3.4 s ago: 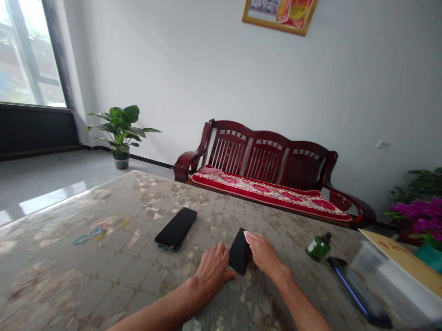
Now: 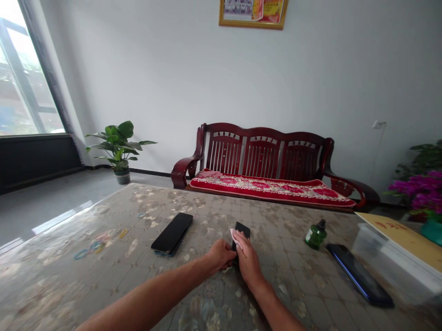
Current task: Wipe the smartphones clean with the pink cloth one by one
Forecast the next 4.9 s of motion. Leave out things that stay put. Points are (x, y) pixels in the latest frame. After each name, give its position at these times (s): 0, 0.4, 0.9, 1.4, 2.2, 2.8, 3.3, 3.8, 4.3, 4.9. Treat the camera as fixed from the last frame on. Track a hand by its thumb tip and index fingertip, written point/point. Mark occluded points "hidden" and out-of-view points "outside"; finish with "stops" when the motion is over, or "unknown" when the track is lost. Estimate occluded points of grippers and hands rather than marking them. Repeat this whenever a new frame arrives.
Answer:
teal-backed smartphone: hidden (230, 242) (225, 243) (223, 241) (226, 237) (233, 236) (235, 231) (233, 232) (231, 234) (228, 232)
small pink cloth: (234, 234) (232, 230) (227, 232) (225, 229) (243, 224) (247, 228) (249, 226) (250, 226) (247, 223) (241, 235)
right hand: (237, 245)/(231, 232) (239, 247)/(232, 230) (237, 250)/(227, 232) (237, 247)/(227, 229) (250, 237)/(241, 221) (249, 231)/(246, 223) (250, 232)/(247, 221) (253, 229)/(252, 220) (249, 228)/(246, 218) (240, 234)/(237, 227)

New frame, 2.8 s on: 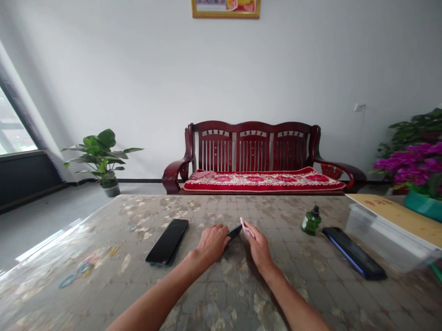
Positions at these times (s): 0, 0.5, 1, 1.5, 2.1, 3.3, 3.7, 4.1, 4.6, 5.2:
teal-backed smartphone: (231, 235) (232, 230) (230, 231) (228, 234) (225, 233) (222, 244) (220, 245) (218, 246) (223, 243) (226, 249)
small pink cloth: (244, 225) (246, 223) (247, 223) (242, 221) (239, 233) (233, 231) (226, 232) (220, 236) (240, 226) (240, 229)
left hand: (227, 238)/(226, 238) (228, 232)/(227, 236) (225, 232)/(226, 232) (225, 229)/(225, 214) (221, 221)/(220, 221) (213, 247)/(213, 248) (213, 247)/(212, 248) (214, 247)/(212, 249) (212, 247)/(212, 247) (220, 262)/(222, 260)
right hand: (246, 228)/(242, 221) (247, 229)/(243, 219) (249, 225)/(247, 217) (245, 225)/(241, 215) (237, 233)/(233, 225) (244, 244)/(232, 228) (238, 244)/(225, 230) (234, 248)/(222, 232) (241, 231)/(238, 223) (244, 232)/(241, 227)

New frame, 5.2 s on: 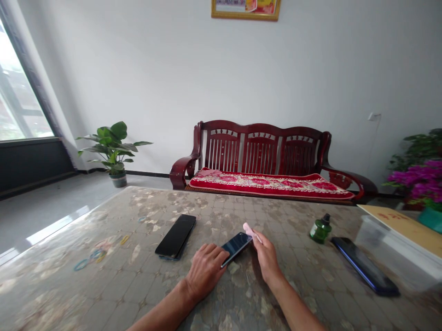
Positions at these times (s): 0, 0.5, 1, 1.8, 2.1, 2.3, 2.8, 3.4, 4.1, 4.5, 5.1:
teal-backed smartphone: (233, 248) (234, 251) (234, 256) (235, 261) (233, 254) (233, 256) (233, 254) (233, 254) (234, 253) (232, 251) (231, 255)
small pink cloth: (248, 230) (244, 230) (237, 233) (234, 237) (233, 246) (231, 245) (234, 247) (237, 244) (234, 244) (230, 241) (228, 235)
left hand: (227, 262)/(229, 259) (234, 281)/(232, 256) (233, 282)/(236, 253) (236, 290)/(238, 259) (234, 277)/(237, 259) (231, 276)/(233, 266) (233, 275)/(233, 268) (233, 279)/(232, 268) (231, 277)/(233, 267) stops
right hand: (253, 233)/(248, 229) (249, 236)/(246, 230) (245, 240)/(238, 232) (245, 245)/(235, 234) (242, 259)/(228, 244) (241, 256)/(228, 242) (242, 261)/(230, 245) (241, 255)/(232, 242) (241, 254)/(230, 243) (234, 251)/(226, 238) (233, 243)/(226, 232)

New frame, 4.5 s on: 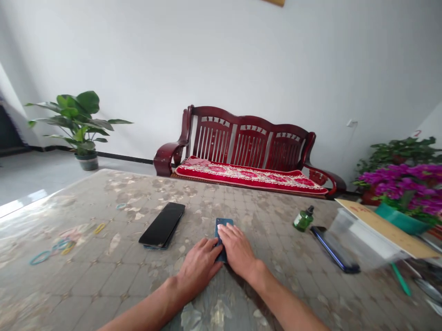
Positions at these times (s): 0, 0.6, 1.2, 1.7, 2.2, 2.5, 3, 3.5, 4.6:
small pink cloth: (221, 229) (219, 224) (219, 222) (219, 219) (225, 222) (226, 229) (226, 231) (229, 231) (228, 228)
right hand: (224, 239)/(217, 227) (224, 231)/(217, 221) (224, 231)/(215, 219) (225, 230)/(216, 217) (231, 233)/(223, 221) (232, 235)/(224, 225) (229, 235)/(226, 240) (229, 232)/(225, 229) (234, 232)/(224, 230)

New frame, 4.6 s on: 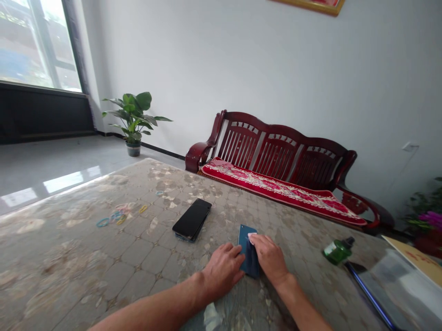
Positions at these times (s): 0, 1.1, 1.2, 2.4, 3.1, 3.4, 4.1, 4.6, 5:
small pink cloth: (251, 237) (247, 238) (247, 234) (248, 236) (251, 243) (248, 258) (253, 249) (261, 233) (262, 232)
left hand: (244, 275)/(242, 267) (243, 274)/(241, 273) (242, 273)/(241, 273) (236, 275)/(237, 276) (237, 275)/(236, 276) (237, 268)/(237, 271) (238, 265)/(238, 270) (249, 270)/(245, 257) (256, 269)/(247, 250)
right hand: (257, 243)/(247, 238) (252, 243)/(243, 242) (251, 238)/(243, 237) (253, 241)/(244, 243) (256, 246)/(247, 248) (253, 263)/(242, 265) (258, 254)/(248, 257) (267, 238)/(260, 232) (267, 237)/(260, 232)

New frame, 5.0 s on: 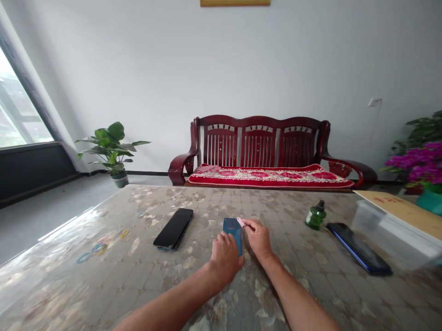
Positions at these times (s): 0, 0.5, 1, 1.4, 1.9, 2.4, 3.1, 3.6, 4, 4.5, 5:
teal-backed smartphone: (233, 236) (231, 231) (231, 231) (229, 231) (230, 229) (230, 228) (232, 229) (235, 228) (239, 228) (243, 220) (240, 221)
small pink cloth: (241, 222) (243, 219) (245, 215) (231, 219) (224, 221) (226, 221) (245, 216) (252, 217) (252, 219) (254, 212) (253, 209)
left hand: (242, 257)/(232, 242) (220, 248)/(227, 239) (219, 239)/(225, 236) (218, 233)/(222, 234) (218, 230)/(223, 232) (216, 231)/(222, 232) (216, 229)/(222, 230) (218, 230)/(223, 232) (232, 230)/(231, 231) (240, 222)/(238, 225) (238, 222)/(240, 226)
right hand: (246, 225)/(239, 222) (249, 223)/(242, 218) (250, 219)/(240, 216) (235, 226)/(226, 223) (227, 229)/(218, 225) (230, 228)/(222, 224) (248, 222)/(239, 218) (256, 219)/(253, 216) (256, 221)/(252, 218) (259, 216)/(255, 212) (260, 216)/(251, 209)

